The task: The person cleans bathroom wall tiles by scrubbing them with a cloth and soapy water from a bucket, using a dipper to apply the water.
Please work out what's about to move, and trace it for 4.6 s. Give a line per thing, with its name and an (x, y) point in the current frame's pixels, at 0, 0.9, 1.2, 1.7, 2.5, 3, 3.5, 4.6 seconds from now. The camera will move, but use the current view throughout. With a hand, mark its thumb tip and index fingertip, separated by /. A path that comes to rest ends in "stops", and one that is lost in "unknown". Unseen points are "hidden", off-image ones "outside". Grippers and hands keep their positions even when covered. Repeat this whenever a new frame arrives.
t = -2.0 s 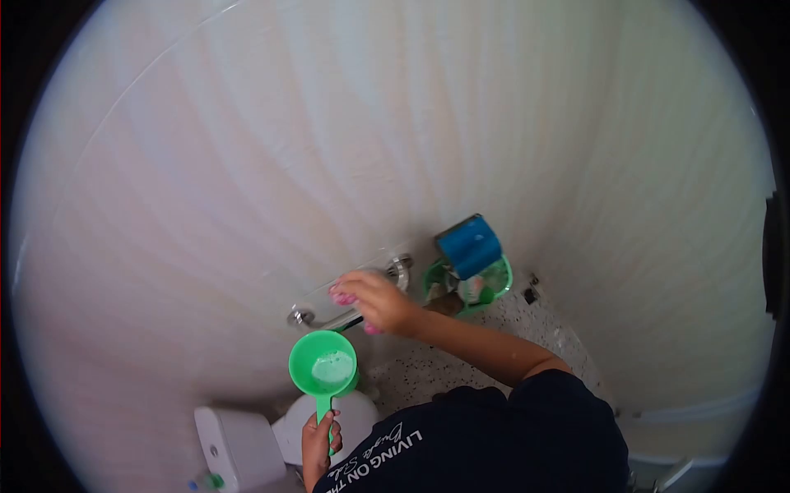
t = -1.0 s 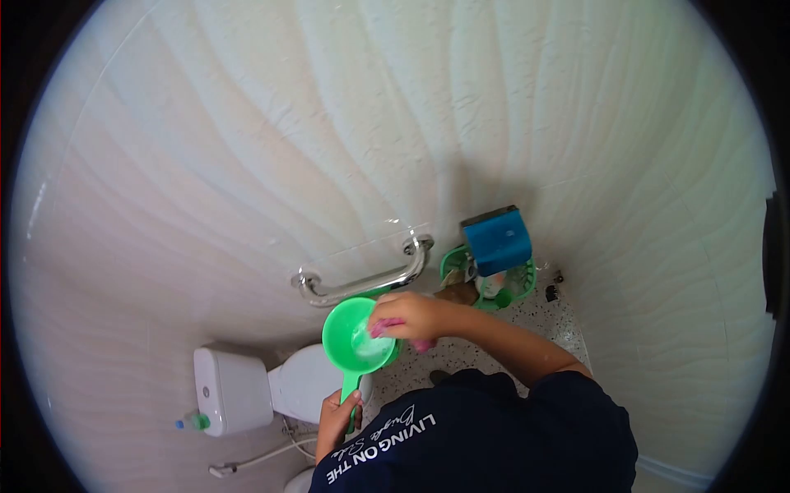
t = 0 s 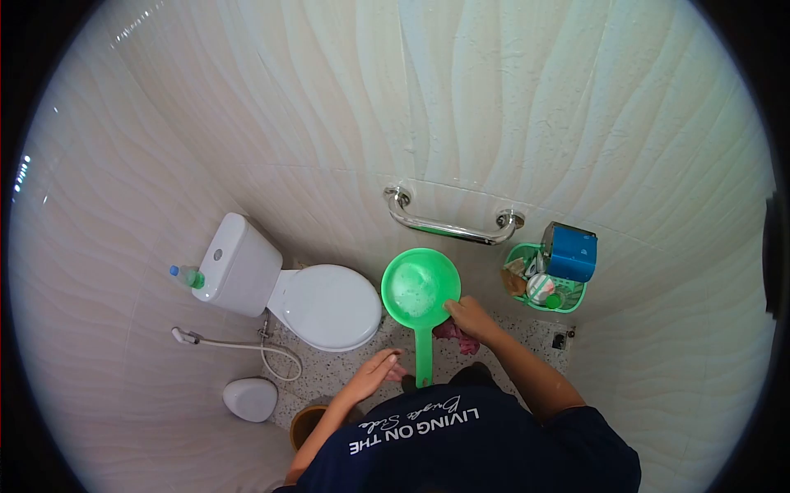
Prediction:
green plastic dipper: (421, 291) (492, 292) (477, 312) (478, 333) (551, 371) (521, 388) (439, 416) (336, 394)
pink cloth: (456, 336) (537, 321) (527, 334) (532, 352) (595, 346) (597, 187) (539, 115) (376, 57)
left hand: (393, 359)/(401, 353) (493, 354)/(489, 345) (484, 385)/(480, 375) (488, 398)/(481, 388) (579, 375)/(576, 372) (551, 398)/(546, 392) (476, 428)/(478, 422) (369, 420)/(382, 416)
right hand: (446, 303)/(453, 317) (521, 294)/(523, 303) (507, 312)/(511, 317) (509, 333)/(513, 335) (580, 344)/(577, 340) (607, 201)/(597, 191) (557, 130)/(540, 115) (391, 84)/(374, 73)

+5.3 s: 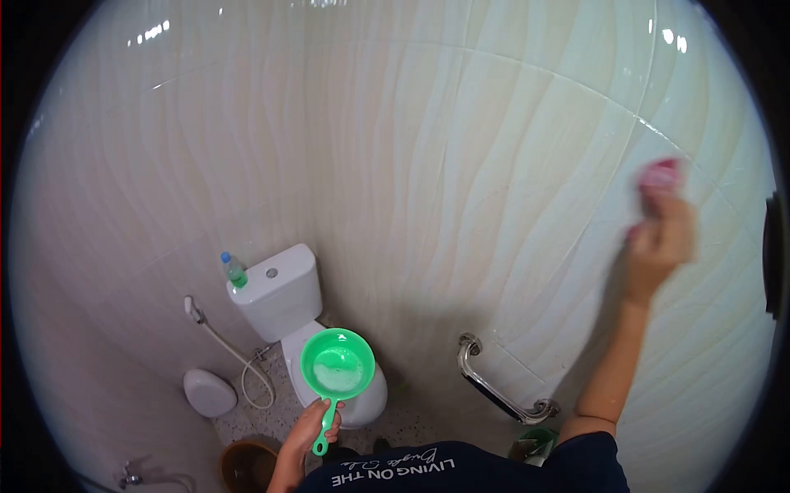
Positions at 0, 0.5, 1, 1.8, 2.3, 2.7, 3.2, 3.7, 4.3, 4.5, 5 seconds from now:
green plastic dipper: (337, 366) (335, 329) (305, 323) (279, 315) (277, 311) (281, 308) (297, 304) (293, 306) (328, 304) (339, 309) (364, 311)
pink cloth: (659, 181) (747, 149) (451, 113) (389, 140) (440, 131) (627, 226) (661, 110) (602, 176) (615, 118) (722, 136) (714, 232)
left hand: (326, 400)/(341, 407) (319, 359)/(334, 371) (286, 350)/(301, 362) (262, 341)/(277, 354) (262, 336)/(276, 350) (264, 330)/(278, 344) (278, 329)/(290, 343) (276, 329)/(287, 344) (307, 329)/(317, 343) (317, 334)/(325, 349) (341, 334)/(345, 351)
right hand: (651, 223)/(652, 194) (734, 166)/(741, 139) (485, 129)/(465, 107) (408, 153)/(392, 140) (451, 168)/(437, 140) (599, 250)/(606, 223) (621, 132)/(629, 98) (591, 215)/(586, 182) (614, 159)/(615, 124) (712, 164)/(713, 136) (716, 258)/(725, 233)

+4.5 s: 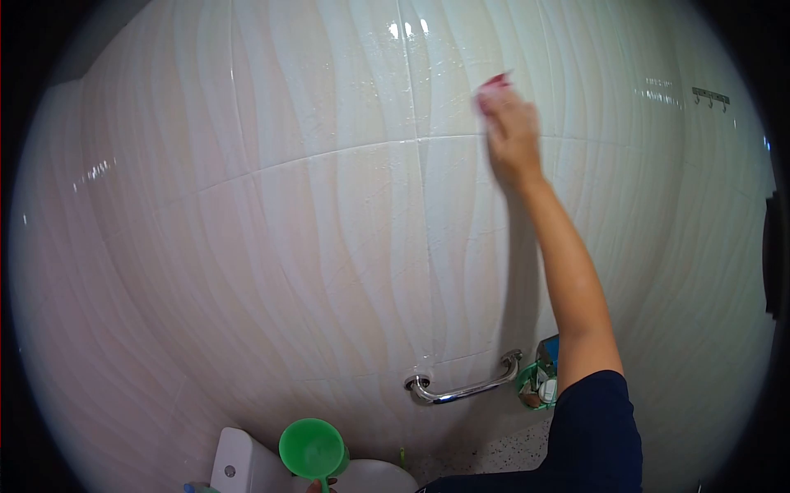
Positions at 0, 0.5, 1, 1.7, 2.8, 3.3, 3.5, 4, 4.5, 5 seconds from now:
green plastic dipper: (311, 450) (328, 435) (352, 417) (353, 413) (319, 466) (313, 471) (302, 477) (298, 475) (296, 486) outside
pink cloth: (494, 92) (523, 158) (598, 175) (542, 237) (333, 409) (314, 464) (309, 481) (301, 479) (289, 488) (277, 490)
left hand: (319, 480)/(336, 483) (332, 464)/(349, 471) (349, 444)/(364, 459) (353, 440)/(370, 456) outside outside outside outside outside outside
right hand: (495, 119)/(487, 99) (537, 172)/(533, 151) (591, 190)/(593, 172) (541, 254)/(539, 236) (330, 407)/(323, 407) (326, 490)/(323, 482) (305, 489)/(302, 476) (297, 487)/(292, 479) outside/(279, 483) (277, 485)/(269, 473)

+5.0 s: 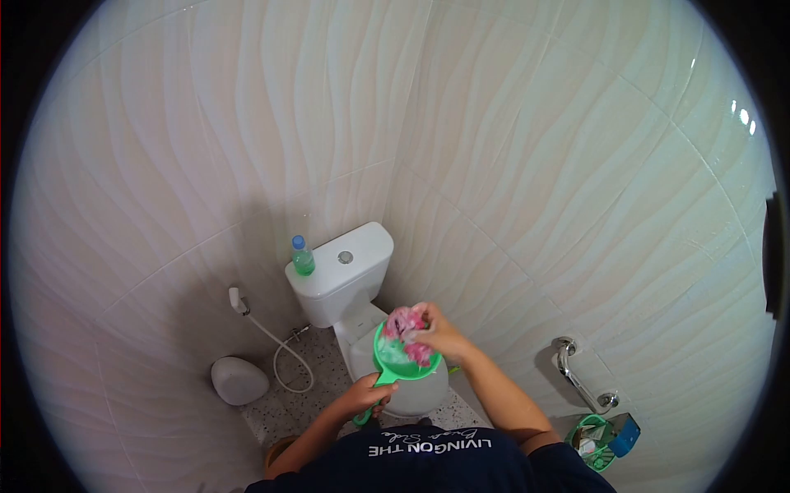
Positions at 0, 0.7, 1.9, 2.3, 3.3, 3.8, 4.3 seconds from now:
green plastic dipper: (405, 352) (394, 343) (370, 347) (375, 345) (380, 347) (402, 355) (436, 359)
pink cloth: (406, 330) (587, 179) (502, 211) (684, 176) (651, 300) (567, 258) (637, 351)
left hand: (398, 385)/(389, 392) (390, 382)/(383, 389) (372, 384)/(368, 390) (375, 381)/(370, 388) (377, 384)/(370, 392) (395, 392)/(391, 395) (427, 395)/(423, 398)
right hand: (412, 327)/(415, 310) (592, 192)/(593, 170) (518, 223)/(506, 206) (668, 179)/(689, 161) (635, 306)/(653, 291) (566, 279)/(573, 257) (622, 352)/(642, 343)

